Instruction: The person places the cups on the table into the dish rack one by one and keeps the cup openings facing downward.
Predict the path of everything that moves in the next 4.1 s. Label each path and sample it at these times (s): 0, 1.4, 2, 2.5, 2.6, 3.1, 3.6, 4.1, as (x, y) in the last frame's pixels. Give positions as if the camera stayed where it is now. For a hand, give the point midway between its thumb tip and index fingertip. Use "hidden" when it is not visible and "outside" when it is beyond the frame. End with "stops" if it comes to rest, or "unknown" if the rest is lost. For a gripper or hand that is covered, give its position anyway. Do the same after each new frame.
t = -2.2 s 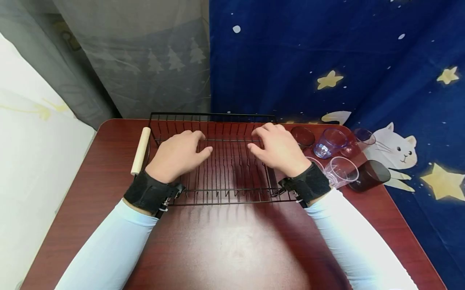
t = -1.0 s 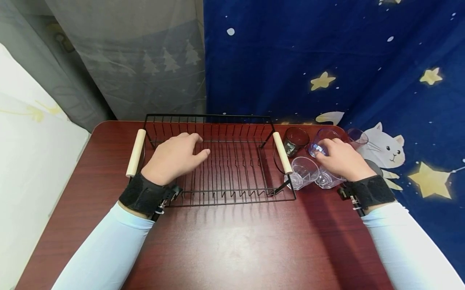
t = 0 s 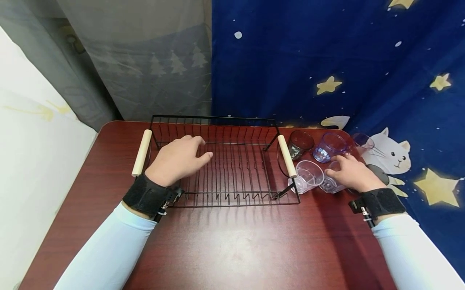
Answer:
clear faceted glass: (332, 181) (339, 171) (342, 157) (330, 146) (325, 144) (294, 148) (268, 154) (250, 155)
left hand: (210, 149) (212, 150) (214, 151) (215, 150) (216, 151) (216, 154) (219, 156) (224, 156)
right hand: (333, 166) (342, 162) (345, 150) (331, 141) (326, 139) (298, 147) (274, 153) (256, 154)

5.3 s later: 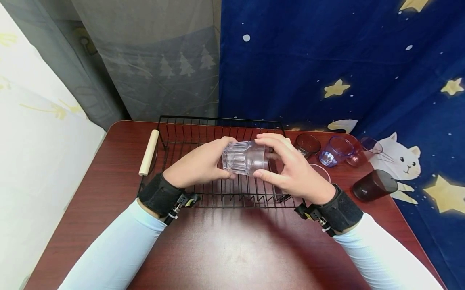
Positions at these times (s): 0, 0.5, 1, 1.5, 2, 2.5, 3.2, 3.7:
clear faceted glass: (246, 159) (247, 158) (246, 159) (242, 157) (238, 158) (237, 156) (231, 152) (231, 147)
left hand: (240, 160) (240, 157) (243, 155) (245, 151) (248, 150) (248, 147) (242, 143) (242, 139)
right hand: (259, 158) (259, 160) (261, 161) (257, 161) (255, 161) (262, 155) (274, 148) (277, 148)

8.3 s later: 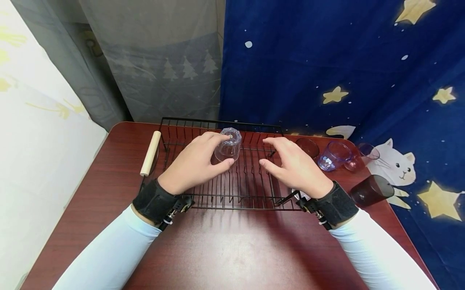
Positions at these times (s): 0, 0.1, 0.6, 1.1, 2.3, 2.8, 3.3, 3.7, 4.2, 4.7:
right hand: (266, 151) (268, 150) (286, 141) (308, 138) (333, 145) (333, 146) (333, 146) (333, 146) (333, 151) (334, 152)

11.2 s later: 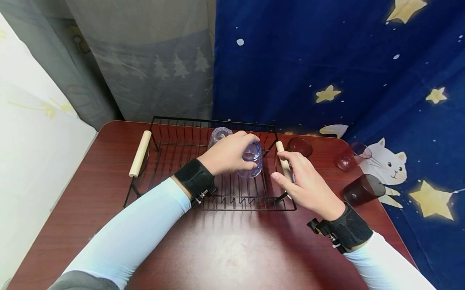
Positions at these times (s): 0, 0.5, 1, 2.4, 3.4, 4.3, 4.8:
blue translucent cup: (251, 160) (252, 156) (254, 154) (256, 152) (251, 150) stops
left hand: (261, 153) (263, 150) (265, 149) (267, 145) (264, 136) (246, 149) (235, 152)
right hand: (280, 163) (277, 166) (281, 171) (280, 174) (271, 161) (260, 156) (258, 157)

